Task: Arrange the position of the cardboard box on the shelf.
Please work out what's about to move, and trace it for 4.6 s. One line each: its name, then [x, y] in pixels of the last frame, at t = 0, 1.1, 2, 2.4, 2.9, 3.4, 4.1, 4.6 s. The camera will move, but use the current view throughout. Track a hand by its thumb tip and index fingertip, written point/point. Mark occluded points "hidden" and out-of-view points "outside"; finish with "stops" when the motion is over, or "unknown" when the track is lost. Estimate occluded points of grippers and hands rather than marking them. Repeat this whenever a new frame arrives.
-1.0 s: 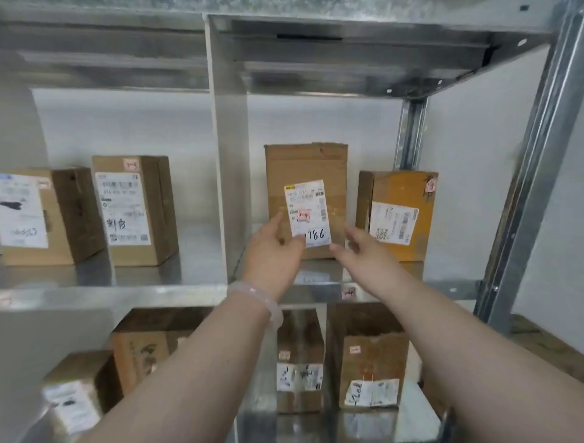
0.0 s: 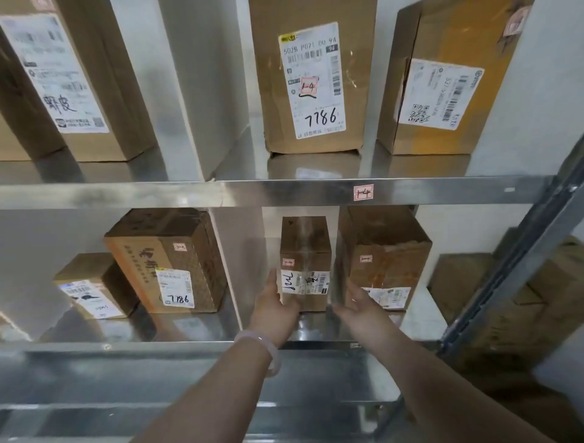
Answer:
brown box with printed Chinese calligraphy: [170, 261] [170, 261] [167, 261] [176, 261] [181, 256] stops
left hand: [299, 295]/[292, 266] [283, 328]/[272, 304] [148, 293]/[136, 267] [159, 290]/[148, 262] [118, 313]/[104, 288] [82, 309]/[64, 288] [63, 328]/[67, 295] outside
right hand: [331, 297]/[342, 273] [288, 330]/[290, 310] [169, 288]/[169, 271] [163, 278]/[165, 264] [128, 319]/[152, 296] [82, 306]/[76, 291] [52, 329]/[84, 310] outside

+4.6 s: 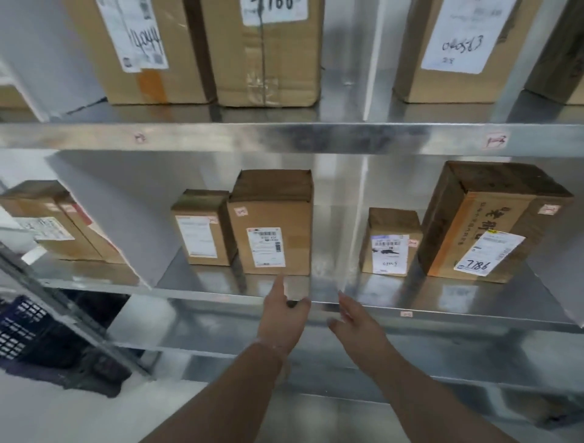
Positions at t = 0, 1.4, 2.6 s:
left hand: [306, 297]/[291, 271] [151, 277]/[144, 266] [84, 247]/[87, 229]
right hand: [327, 320]/[337, 293] [160, 286]/[186, 265] [95, 247]/[126, 236]

